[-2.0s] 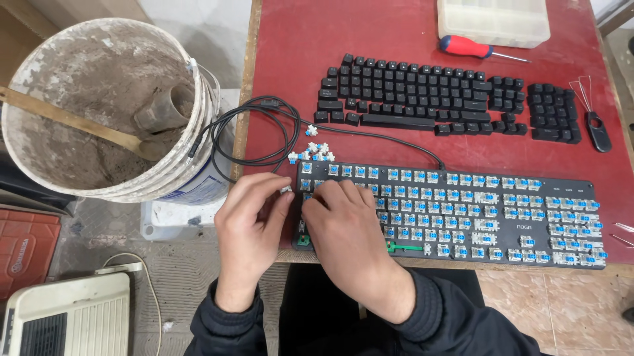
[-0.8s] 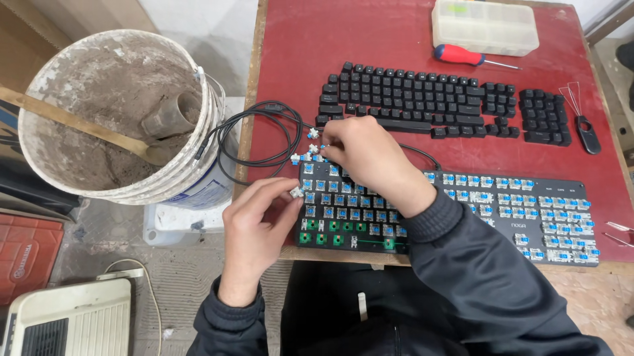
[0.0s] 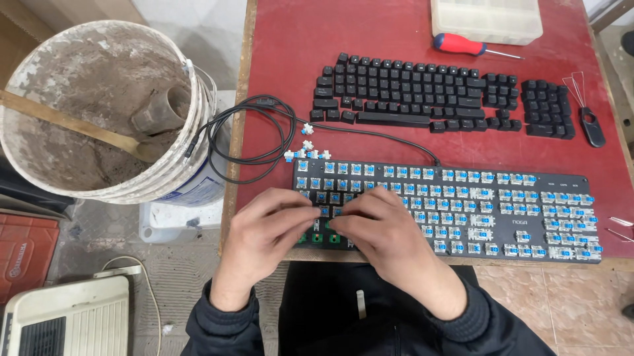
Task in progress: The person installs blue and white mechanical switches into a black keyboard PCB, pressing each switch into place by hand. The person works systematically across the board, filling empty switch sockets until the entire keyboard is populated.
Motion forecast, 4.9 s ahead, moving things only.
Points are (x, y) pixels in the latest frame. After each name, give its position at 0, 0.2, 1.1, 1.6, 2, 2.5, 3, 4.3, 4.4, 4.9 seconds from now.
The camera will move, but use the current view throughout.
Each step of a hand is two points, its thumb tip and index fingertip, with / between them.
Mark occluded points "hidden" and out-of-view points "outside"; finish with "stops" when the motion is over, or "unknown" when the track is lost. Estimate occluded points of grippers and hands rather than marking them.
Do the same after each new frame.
blue and white switch: (326, 155) (326, 155) (326, 155) (326, 155) (326, 155) (326, 155) (324, 158) (350, 230) (348, 230) hidden
left hand: (308, 214)/(317, 213) (313, 222)/(318, 212) (304, 223)/(316, 225) (309, 226)/(317, 222) (308, 227)/(311, 225) (309, 228)/(309, 228) (306, 229)/(299, 236) (285, 229)/(307, 228) (283, 222)/(300, 224) (281, 220)/(299, 224)
right hand: (338, 225)/(330, 225) (332, 227)/(327, 229) (332, 226)/(329, 230) (375, 211)/(366, 207) (382, 215)/(373, 207) (379, 211)/(369, 205) (327, 152)/(330, 154) (353, 236)/(349, 230) (351, 235)/(348, 230) (346, 228)/(338, 231)

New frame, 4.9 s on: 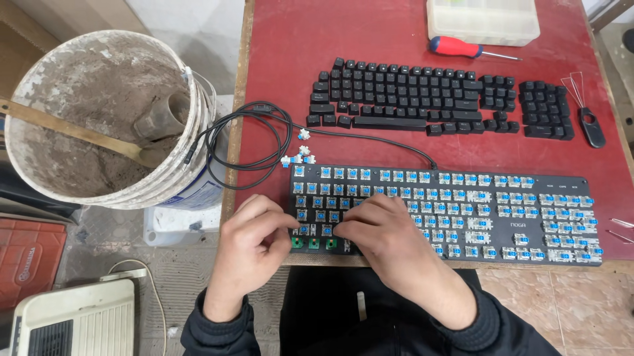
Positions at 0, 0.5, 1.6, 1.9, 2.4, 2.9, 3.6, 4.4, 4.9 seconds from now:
blue and white switch: (310, 159) (310, 159) (318, 199) (356, 232) (357, 232) hidden hidden hidden (357, 235)
left hand: (279, 224)/(297, 228) (278, 222)/(296, 225) (317, 205)/(323, 186) (359, 239)/(348, 231) (360, 241)/(353, 229) (358, 232)/(360, 234) (356, 237)/(357, 239) (366, 253)/(347, 251) (310, 146)/(300, 151)
right hand: (344, 231)/(336, 234) (343, 236)/(333, 239) (405, 223)/(392, 214) (399, 229)/(387, 219) (399, 229)/(389, 220) (404, 227)/(394, 218) (408, 226)/(398, 217) (413, 219)/(403, 210) (428, 219)/(417, 211)

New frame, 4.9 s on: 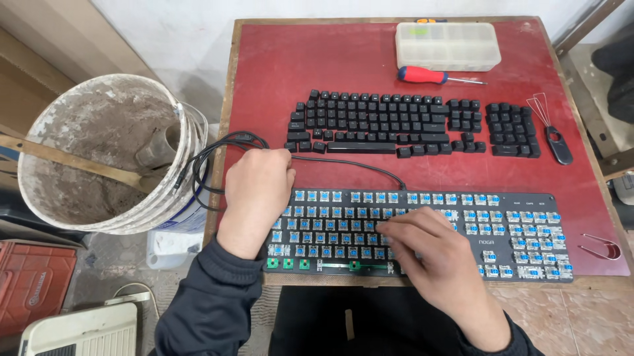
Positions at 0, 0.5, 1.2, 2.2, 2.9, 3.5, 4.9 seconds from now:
blue and white switch: (288, 182) (288, 182) (288, 182) (291, 184) (313, 186) (288, 267) (286, 263)
blue and white switch: (277, 183) (277, 183) (277, 183) (277, 183) (277, 183) hidden (265, 212)
left hand: (289, 170)/(280, 175) (270, 242)/(282, 231) (279, 272)/(275, 261) (275, 268)/(276, 268) (257, 213)/(273, 198) (266, 192)/(272, 191) (264, 218)/(259, 205)
right hand: (390, 237)/(379, 230) (392, 235)/(383, 230) (383, 244)/(375, 241) (288, 184)/(292, 186) (316, 182)/(303, 185) (289, 272)/(287, 263) (304, 273)/(295, 249)

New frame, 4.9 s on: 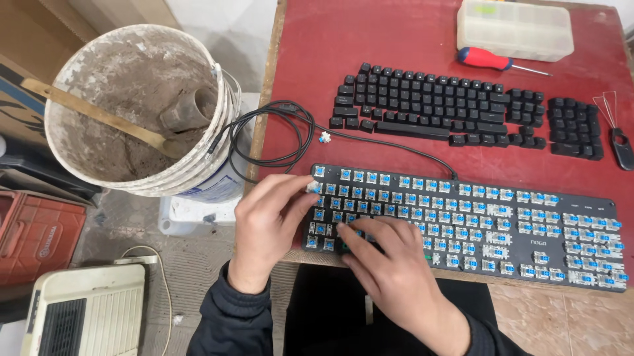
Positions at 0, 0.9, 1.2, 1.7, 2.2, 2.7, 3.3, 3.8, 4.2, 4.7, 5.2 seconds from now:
blue and white switch: (314, 187) (385, 239) (368, 247) (341, 244) stops
blue and white switch: (325, 136) (335, 136) (338, 136) (325, 163) (316, 171) (331, 200) (405, 256) (398, 259) (400, 296) (404, 255) (400, 253)
left hand: (313, 193)/(309, 179) (333, 144)/(327, 139) (331, 140)/(331, 137) (324, 165)/(325, 158) (315, 173)/(314, 167) (330, 204)/(329, 193) (401, 258)/(401, 255) (396, 262)/(391, 259) (403, 298)/(399, 300) (361, 261)/(362, 259) (355, 251)/(354, 250)
right hand: (346, 255)/(341, 229) (380, 249)/(384, 235) (362, 255)/(370, 240) (353, 255)/(343, 235) (337, 254)/(338, 244) (347, 289)/(337, 254) outside/(347, 352) (402, 321)/(403, 305) (403, 307)/(403, 286) (407, 260)/(409, 250) (410, 271)/(403, 248)

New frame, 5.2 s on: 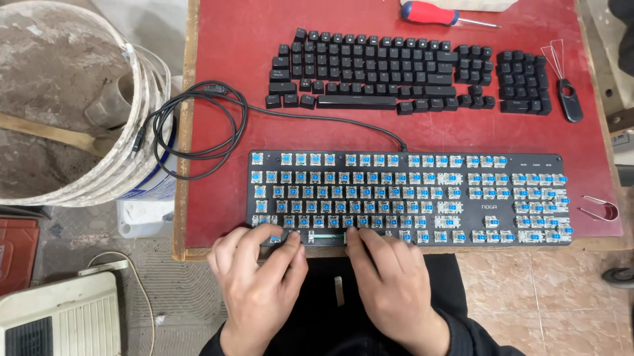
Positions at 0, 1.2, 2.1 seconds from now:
left hand: (300, 240)/(298, 240) (293, 241)/(293, 237) (419, 287)/(408, 278)
right hand: (360, 253)/(351, 231) (350, 256)/(352, 239) (560, 124)/(561, 105)

